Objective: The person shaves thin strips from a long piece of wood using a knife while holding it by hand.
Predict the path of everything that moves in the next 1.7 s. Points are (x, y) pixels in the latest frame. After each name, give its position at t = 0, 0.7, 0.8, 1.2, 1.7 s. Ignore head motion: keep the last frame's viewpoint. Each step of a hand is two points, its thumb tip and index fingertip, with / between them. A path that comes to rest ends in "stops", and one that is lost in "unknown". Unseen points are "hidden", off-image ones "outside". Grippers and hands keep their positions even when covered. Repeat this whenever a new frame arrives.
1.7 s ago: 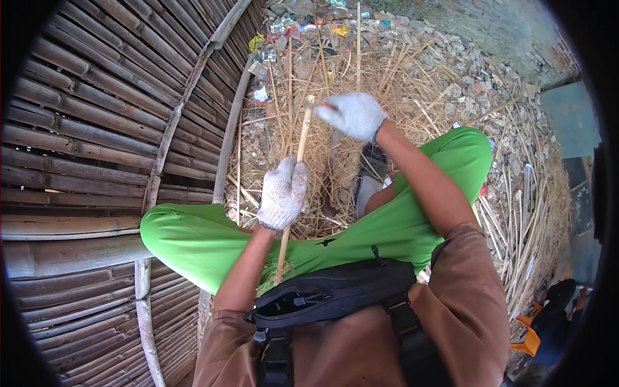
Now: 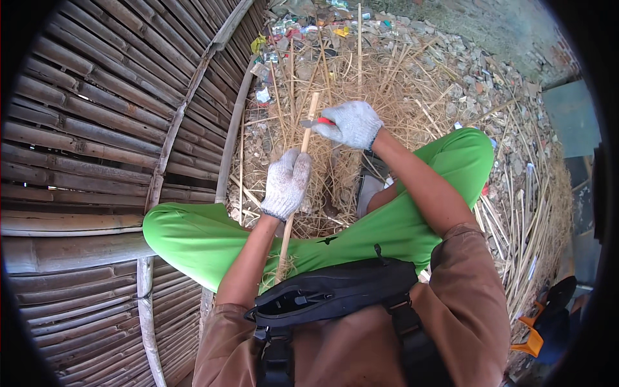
long pale bamboo stick: (296, 187) (285, 191) (287, 190) (284, 196) (285, 188)
red-handled knife: (321, 121) (309, 124) (308, 128) (312, 128) (327, 113)
left hand: (306, 156)/(303, 162) (295, 162)/(290, 168) (297, 162)/(292, 168) (297, 166)/(291, 172) (292, 166)/(287, 171)
right hand: (313, 130)/(331, 126) (303, 131)/(318, 131) (301, 135)/(316, 136) (326, 115)/(340, 117) (320, 115)/(334, 118)

